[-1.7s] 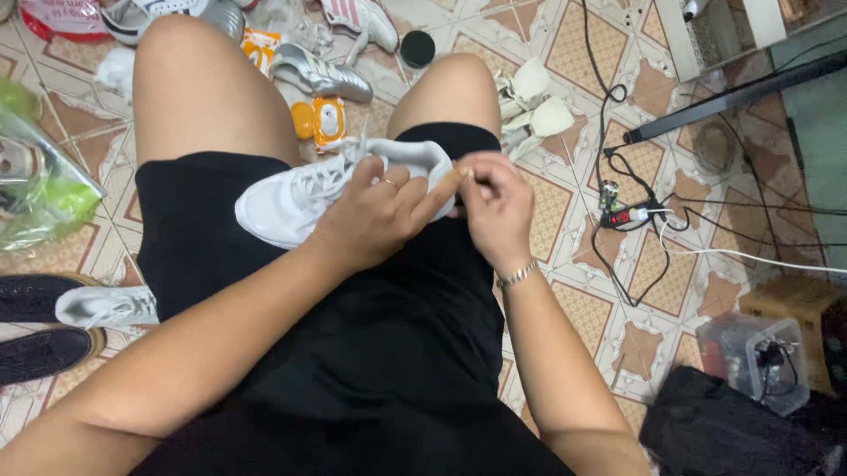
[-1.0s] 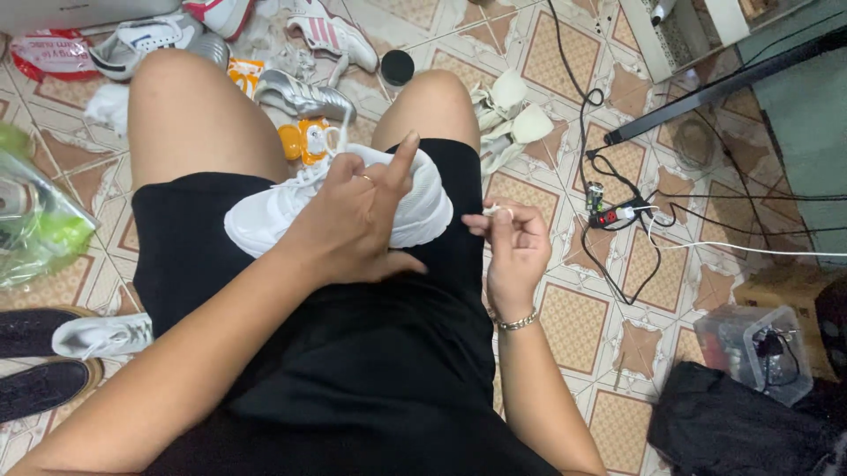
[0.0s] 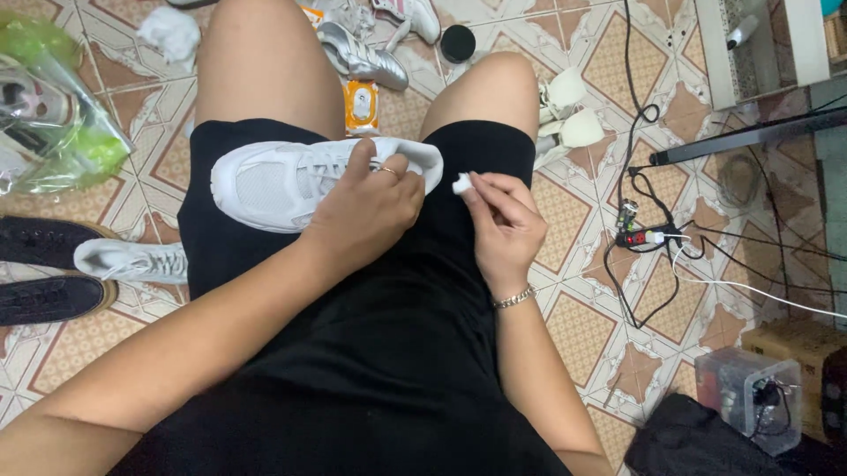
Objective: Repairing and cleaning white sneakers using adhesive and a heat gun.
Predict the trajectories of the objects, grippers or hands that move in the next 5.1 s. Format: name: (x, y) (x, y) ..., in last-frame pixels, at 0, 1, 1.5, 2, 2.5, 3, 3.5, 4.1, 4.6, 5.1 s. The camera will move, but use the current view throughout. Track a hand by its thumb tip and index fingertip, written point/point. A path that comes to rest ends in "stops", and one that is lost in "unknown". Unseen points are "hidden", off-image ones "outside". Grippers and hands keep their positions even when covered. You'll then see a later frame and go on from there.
white mesh sneaker: (324, 182) (327, 176) (359, 29) (405, 104) (388, 90) stops
small cotton scrap: (462, 185) (451, 159) (532, 125) (500, 99) (472, 75) hidden hidden hidden hidden hidden
large wad of cotton wool: (169, 34) (169, 34) (169, 34) (169, 34) (169, 34) (149, 15) outside outside outside hidden
rolled piece of cotton wool: hidden hidden hidden hidden hidden hidden hidden hidden outside (438, 11)
left hand: (408, 197)/(400, 192) (407, 200)/(400, 191) (426, 118)/(420, 67) (400, 173)/(403, 158) (369, 136)/(369, 137) (163, 58)/(170, 47) outside (259, 61)/(224, 12) outside (377, 80)/(305, 38)
right hand: (469, 190)/(474, 175) (448, 166)/(451, 162) (540, 125)/(548, 118) (508, 97)/(507, 90) (476, 102)/(481, 63) (464, 184)/(457, 158) unknown

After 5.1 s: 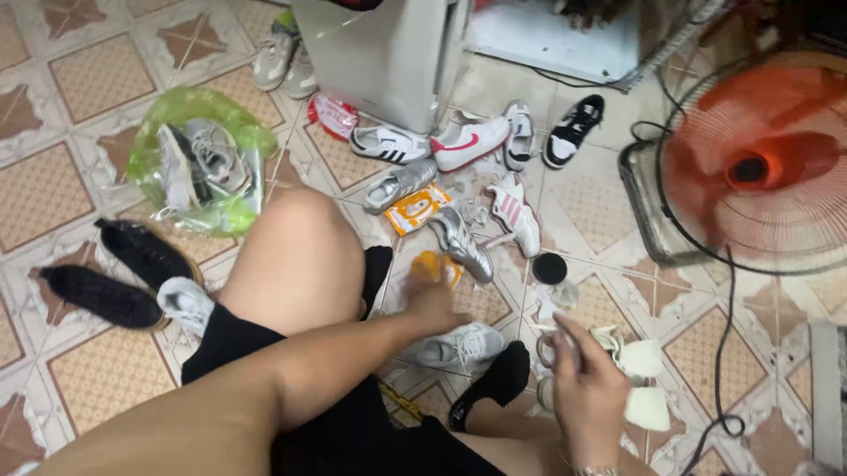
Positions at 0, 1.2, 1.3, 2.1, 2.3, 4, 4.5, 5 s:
white mesh sneaker: (189, 305) (189, 305) (189, 305) (189, 305) (189, 305) (189, 305) (176, 316) (141, 298)
rolled piece of cotton wool: (549, 331) (510, 284) (483, 276) (331, 309) (330, 314) hidden (569, 324) (538, 393)
white plastic bottle with blue label: hidden (299, 228) (291, 218) (166, 233) (172, 236) (296, 300) stops
left hand: (473, 321)/(436, 261) (311, 235)/(288, 219) (308, 229)/(276, 209) (216, 309)/(192, 294) (214, 308)/(212, 295) (246, 311)/(223, 288) (186, 312)/(162, 297) (177, 244)/(219, 232)
right hand: (557, 341)/(563, 318) (504, 281)/(508, 270) (484, 279)/(495, 264) (308, 321)/(335, 273) (307, 326)/(340, 264) unknown

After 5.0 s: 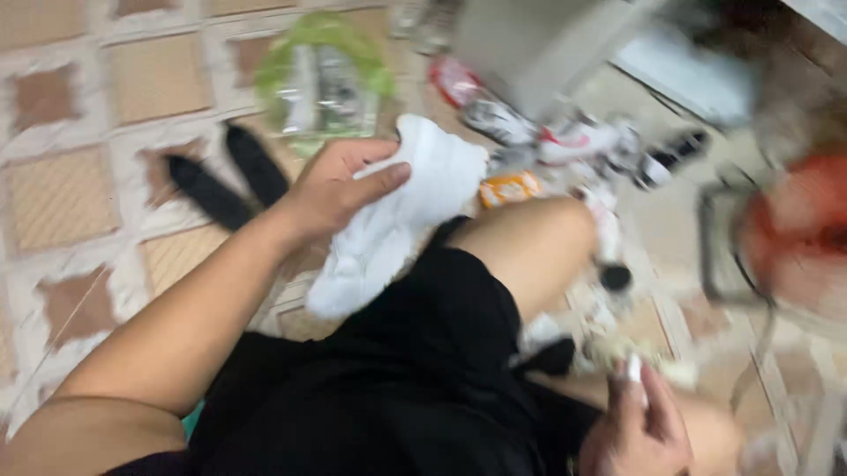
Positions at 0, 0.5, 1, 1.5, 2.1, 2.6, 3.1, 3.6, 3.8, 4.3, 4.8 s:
white mesh sneaker: (394, 214) (604, 385) (614, 401) (616, 402) (605, 393) (601, 391) (621, 396) (660, 419) (669, 426) (680, 436) (716, 455)
rolled piece of cotton wool: (634, 376) (663, 438) (662, 403) (639, 410) (595, 401) (613, 406) (615, 398) (605, 439) (600, 457) (637, 467) outside
left hand: (406, 174)/(424, 170) (620, 332)/(603, 357) (623, 341)/(608, 365) (637, 329)/(601, 363) (619, 350)/(590, 360) (616, 353)/(579, 352) (571, 358)/(617, 343) (547, 426)/(589, 368) (556, 438)/(604, 377) (583, 464)/(630, 395) outside/(680, 431)
right hand: (631, 377)/(641, 363) (656, 435)/(674, 426) (644, 388)/(653, 383) (625, 392)/(633, 394) (590, 390)/(596, 392) (616, 391)/(619, 391) (605, 381)/(610, 381) (580, 416)/(583, 414) (594, 429)/(598, 430) (612, 439)/(616, 437) outside

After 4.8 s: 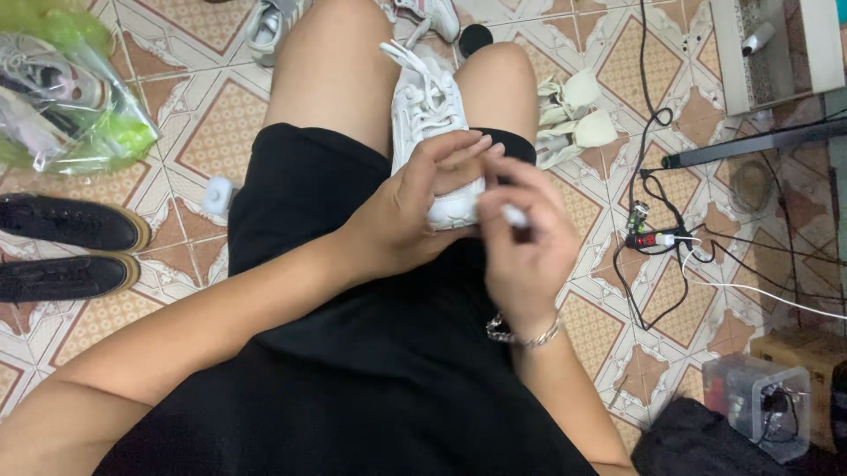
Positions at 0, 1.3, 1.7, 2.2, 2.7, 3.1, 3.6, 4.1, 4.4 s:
white mesh sneaker: (434, 143) (445, 154) (434, 152) (431, 154) (428, 157) (431, 164) (430, 162) (433, 155) (441, 144)
rolled piece of cotton wool: (513, 216) (560, 184) (537, 191) (523, 195) (554, 191) (527, 163) (554, 164) (559, 177) (538, 189)
left hand: (483, 227)/(470, 138) (404, 184)/(444, 109) (411, 175)/(447, 116) (416, 170)/(451, 139) (397, 183)/(445, 169) (395, 199)/(446, 190) (405, 198)/(444, 189) (406, 185)/(452, 165) (418, 178)/(452, 138)
right hand: (469, 204)/(479, 199) (540, 167)/(539, 163) (516, 175)/(518, 173) (504, 179)/(509, 175) (545, 178)/(546, 177) (512, 154)/(518, 143) (551, 157)/(554, 149) (553, 172)/(554, 165) (518, 174)/(523, 170)

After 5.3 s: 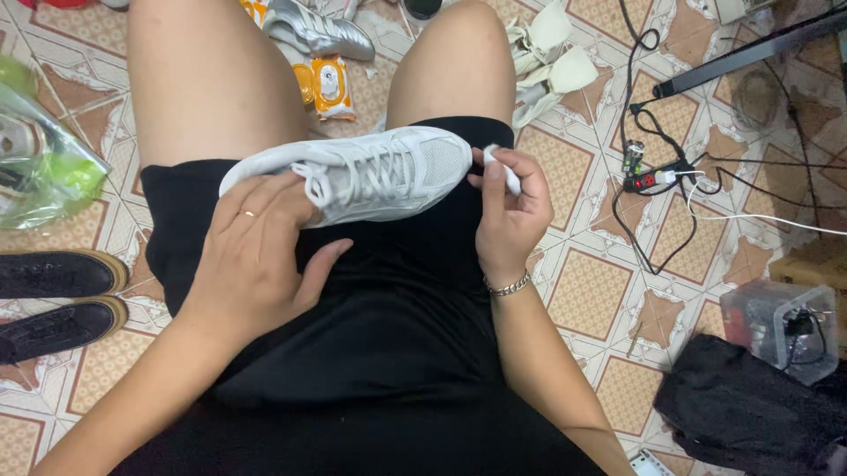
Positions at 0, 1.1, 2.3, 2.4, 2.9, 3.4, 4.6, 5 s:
white mesh sneaker: (351, 178) (458, 164) outside outside outside outside outside (168, 57)
white wet wipe: hidden hidden (302, 62) (306, 73) (310, 64) hidden outside (393, 27)
left hand: (342, 243)/(313, 200) (387, 172)/(361, 113) outside outside outside outside outside (218, 46)/(244, 50)
right hand: (494, 165)/(495, 156) (614, 220)/(538, 116) (311, 61)/(303, 59) (310, 61)/(308, 64) (310, 61)/(317, 50) (325, 76)/(329, 67) outside (388, 42)/(396, 27)

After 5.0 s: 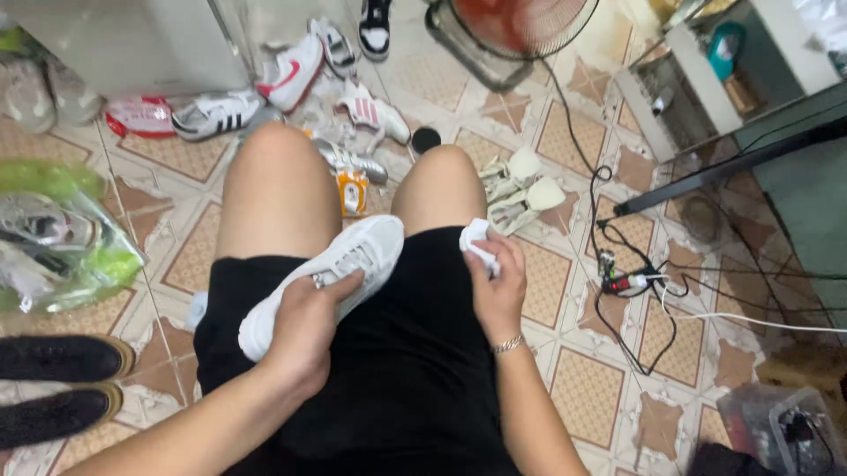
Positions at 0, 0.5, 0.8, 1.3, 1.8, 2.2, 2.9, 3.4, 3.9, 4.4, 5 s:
white mesh sneaker: (326, 282) (349, 274) (349, 277) (354, 273) (357, 272) (359, 272) (358, 273) (356, 275) (355, 271) (357, 276) (355, 279)
white wet wipe: (478, 245) (474, 242) (444, 251) (430, 256) (437, 248) (435, 254) (436, 251) (440, 258) (439, 262) (457, 254) (446, 257)
left hand: (366, 279)/(375, 271) (387, 272)/(404, 262) (376, 259)/(400, 250) (367, 250)/(398, 244) (366, 252)/(400, 245) (366, 250)/(398, 247) (375, 256)/(406, 249) (365, 251)/(402, 250) (363, 252)/(399, 251) (350, 245)/(393, 242) (350, 246)/(394, 246)
right hand: (473, 254)/(480, 244) (475, 248)/(478, 225) (442, 255)/(451, 235) (432, 256)/(418, 240) (436, 243)/(429, 230) (428, 249)/(422, 240) (424, 239)/(427, 234) (426, 246)/(431, 241) (423, 254)/(428, 247) (459, 243)/(463, 237) (441, 247)/(439, 241)

